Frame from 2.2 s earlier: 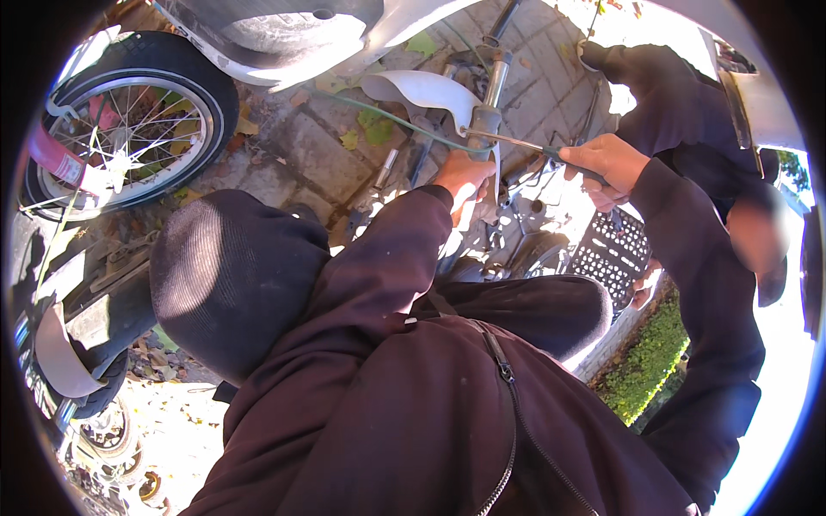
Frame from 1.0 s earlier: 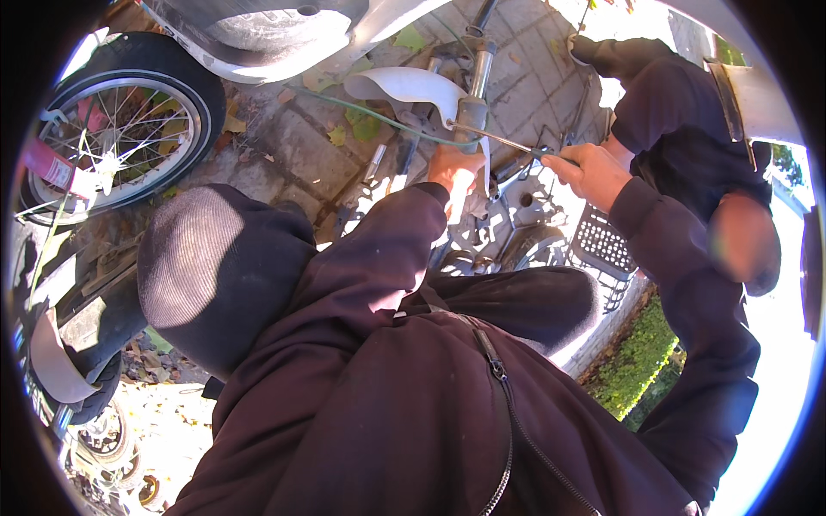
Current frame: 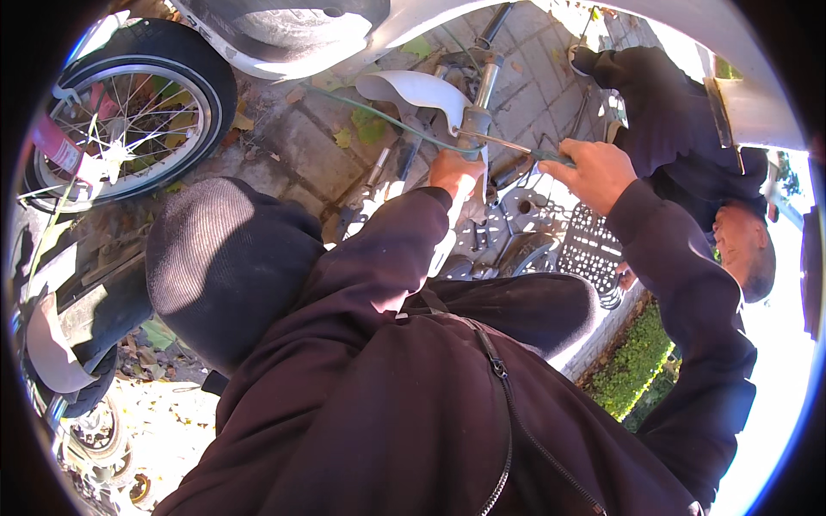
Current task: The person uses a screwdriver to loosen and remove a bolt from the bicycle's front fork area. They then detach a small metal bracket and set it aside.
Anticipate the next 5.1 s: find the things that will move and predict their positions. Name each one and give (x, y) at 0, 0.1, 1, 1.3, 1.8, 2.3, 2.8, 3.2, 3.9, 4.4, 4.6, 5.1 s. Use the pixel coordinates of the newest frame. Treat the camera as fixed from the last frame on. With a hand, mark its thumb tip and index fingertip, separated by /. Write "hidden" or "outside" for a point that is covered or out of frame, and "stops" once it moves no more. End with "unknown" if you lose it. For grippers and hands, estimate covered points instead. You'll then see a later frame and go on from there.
green-handled screwdriver: (532, 152) (541, 148) (535, 152) (532, 155) (537, 152) (533, 155) (535, 160) (531, 155) hidden hidden hidden (560, 96)
front fork with white fender: (474, 125) (473, 126) (474, 127) (473, 130) (473, 127) (473, 129) (473, 127) (473, 128) (442, 111) (533, 153) (509, 139) (441, 118)
left hand: (480, 165)/(472, 173) (481, 164)/(473, 173) (479, 166)/(472, 178) (480, 167)/(471, 173) (479, 166)/(467, 175) (482, 167)/(472, 177) (483, 163)/(474, 173) (478, 167)/(467, 172) (442, 159)/(428, 151) (547, 140)/(548, 113) (547, 119)/(540, 106) (573, 116)/(552, 111)
right hand: (547, 158)/(571, 162) (548, 144)/(562, 167) (554, 153)/(574, 183) (541, 161)/(574, 183) (543, 160)/(568, 184) (540, 169)/(575, 172) (546, 158)/(565, 194) (540, 167)/(578, 175) (570, 93)/(550, 105) (564, 92)/(570, 83) (559, 87)/(561, 72) (422, 153)/(413, 162)

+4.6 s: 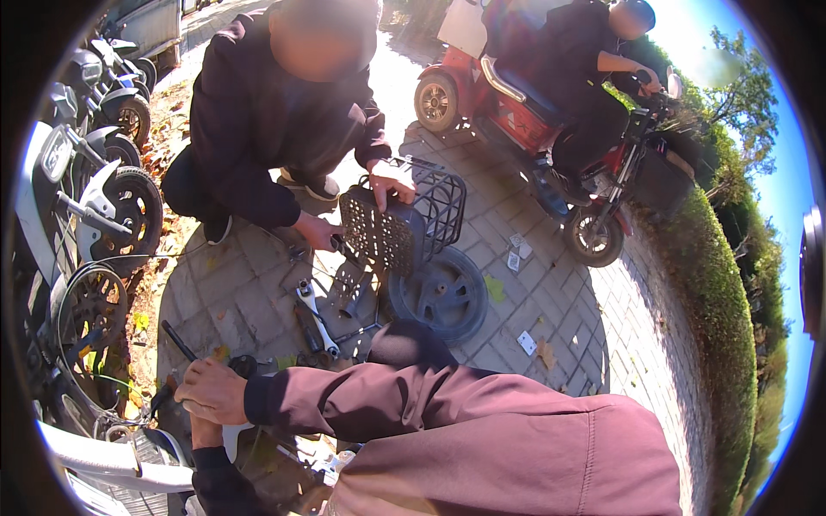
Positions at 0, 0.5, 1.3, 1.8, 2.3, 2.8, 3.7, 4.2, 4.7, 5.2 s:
green-handled screwdriver: hidden (196, 400) (205, 402) (209, 398) (178, 418) (196, 404) (231, 397) (247, 388) (248, 391) (258, 372)
front fork with white fender: (240, 415) (259, 400) (259, 409) (259, 411) (255, 412) (254, 411) (254, 397) (259, 389) (263, 380) (265, 376)
left hand: (220, 387)/(216, 381) (207, 385)/(209, 402) (217, 383)/(222, 397) (219, 382)/(223, 394) (180, 397)/(191, 408) (211, 383)/(202, 391) (280, 406)/(275, 417) (286, 390)/(289, 391) (291, 383)/(294, 385) (295, 382)/(301, 386)
right hand: (190, 406)/(183, 395) (280, 426)/(295, 420) (278, 436)/(292, 437) (278, 438)/(291, 437) (279, 440)/(289, 437) (274, 433)/(288, 424) (223, 396)/(236, 377) (245, 384)/(255, 362) (245, 391)/(258, 370) (262, 374)/(262, 339)

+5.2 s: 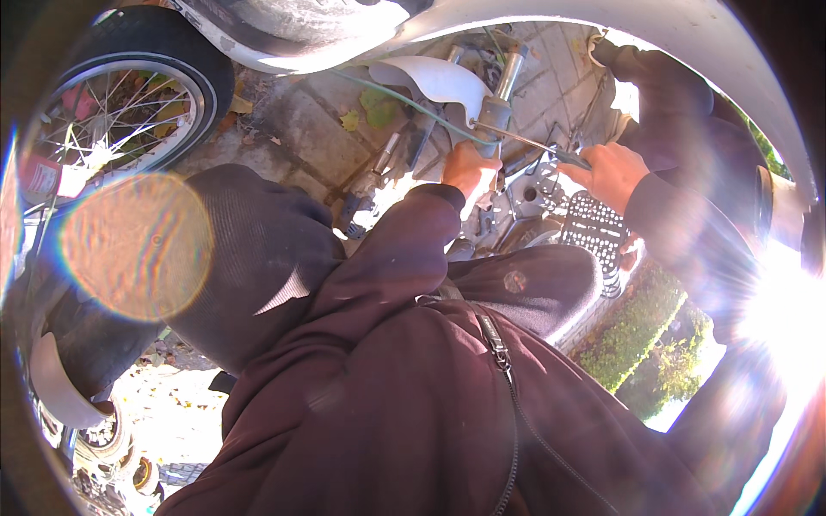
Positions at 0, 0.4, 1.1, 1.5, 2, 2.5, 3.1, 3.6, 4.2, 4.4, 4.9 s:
green-handled screwdriver: (550, 150) (554, 149) (552, 153) (553, 148) (551, 156) (556, 146) (559, 153) (562, 145) (570, 121) (561, 128) (567, 134)
left hand: (495, 163)/(483, 165) (497, 162)/(484, 163) (493, 160)/(483, 156) (494, 159)/(483, 153) (497, 162)/(483, 154) (496, 161)/(486, 157) (494, 158)/(482, 156) (493, 159)/(483, 157) (495, 159)/(477, 146) (495, 161)/(489, 164) (487, 156)/(479, 163)
right hand: (564, 170)/(595, 176) (569, 158)/(595, 169) (558, 171)/(590, 187) (567, 161)/(595, 175) (557, 168)/(594, 197) (573, 177)/(601, 169) (566, 179)/(595, 189) (587, 166)/(606, 164) (598, 142)/(607, 132) (584, 146)/(597, 137) (581, 157)/(598, 145)

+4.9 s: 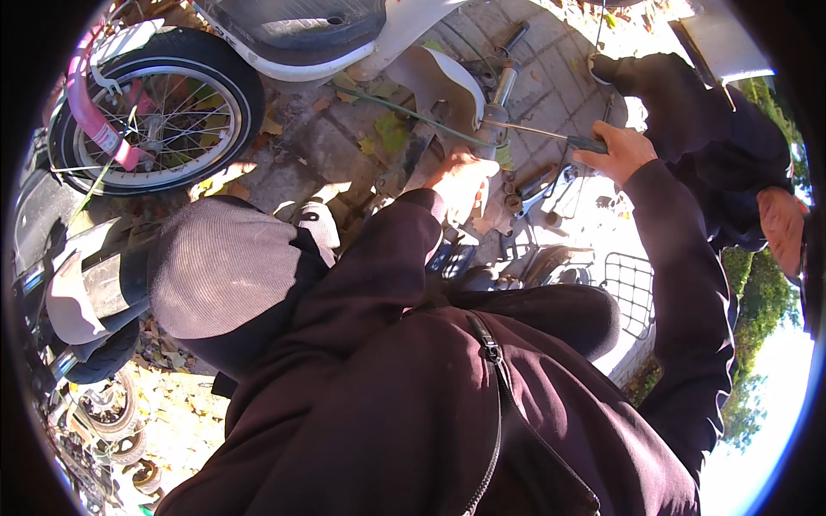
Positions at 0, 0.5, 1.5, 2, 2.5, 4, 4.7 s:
green-handled screwdriver: (565, 138) (555, 173) (540, 176) (544, 175) (545, 181) (545, 183) (548, 175)
front fork with white fender: (489, 125) (474, 134) (467, 132) (467, 136) (467, 130) (470, 142) (474, 143)
left hand: (494, 169)/(486, 177) (480, 179)/(461, 187) (474, 187)/(464, 200) (471, 182)/(460, 192) (478, 175)/(466, 189) (479, 180)/(470, 187) (477, 181)/(463, 183)
right hand: (582, 157)/(598, 144) (572, 193)/(571, 204) (551, 205)/(558, 208) (549, 195)/(555, 197) (554, 210)/(574, 216) (572, 198)/(562, 210) (564, 188)/(573, 188)

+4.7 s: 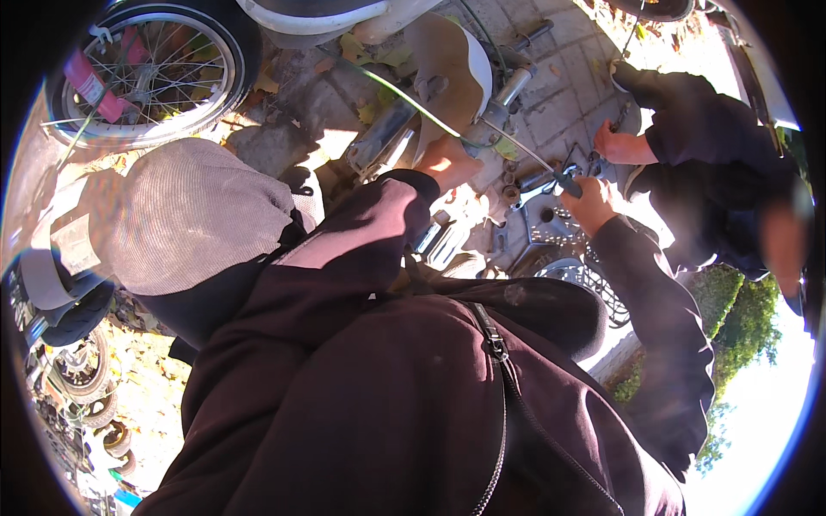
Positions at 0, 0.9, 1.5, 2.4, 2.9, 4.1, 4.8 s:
green-handled screwdriver: (552, 172) (547, 178) (543, 217) (481, 216) (478, 214) (487, 217) (490, 216)
front fork with white fender: (480, 126) (479, 122) (475, 117) (443, 105) (427, 92) (476, 120) (469, 116)
left hand: (477, 166)/(462, 166) (469, 174)/(465, 171) (454, 119)/(455, 101) (425, 97)/(419, 98) (405, 83)/(400, 86) (460, 132)/(452, 115) (446, 117)/(444, 112)
right hand: (567, 187)/(576, 189) (559, 198)/(559, 210) (551, 229)/(539, 240) (475, 230)/(466, 235) (469, 229)/(462, 230) (475, 232)/(473, 233) (475, 233)/(473, 234)

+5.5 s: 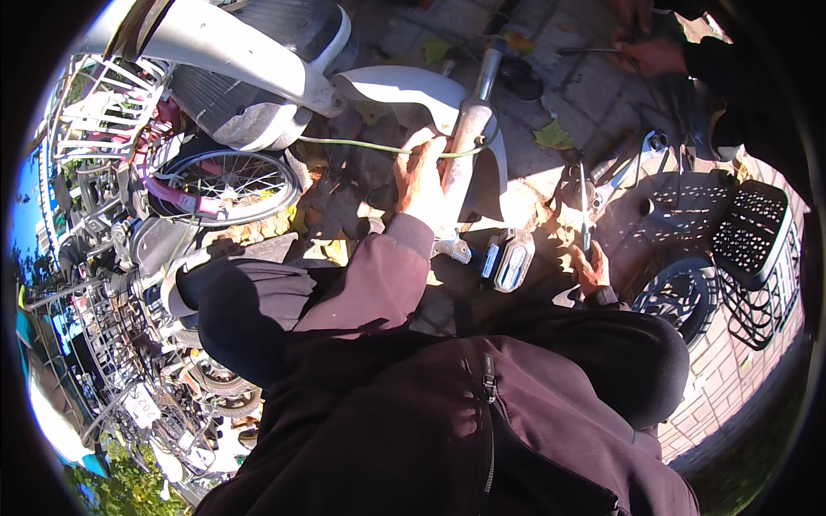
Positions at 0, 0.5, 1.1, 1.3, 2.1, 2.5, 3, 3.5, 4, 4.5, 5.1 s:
green-handled screwdriver: (586, 224) (596, 199) (560, 202) (548, 189) (572, 168) (560, 160) (567, 167) (589, 151) (553, 122) stops
left hand: (450, 150)/(446, 136) (460, 179)/(440, 168) (460, 181)/(441, 169) (434, 187)/(419, 178) (447, 151)/(431, 149) (455, 156)/(454, 147) (476, 153)/(469, 128) (483, 159)/(484, 135) (415, 134)/(428, 128) (410, 164)/(423, 162) (444, 167)/(458, 172)
right hand: (572, 247)/(575, 250) (605, 230)/(603, 235) (599, 225)/(576, 239) (584, 209)/(559, 221) (597, 201)/(581, 206) (580, 190)/(575, 190) (575, 191)/(579, 202) (624, 176)/(633, 172) (618, 220)/(610, 219) (579, 243)/(572, 240) (574, 238)/(568, 237)

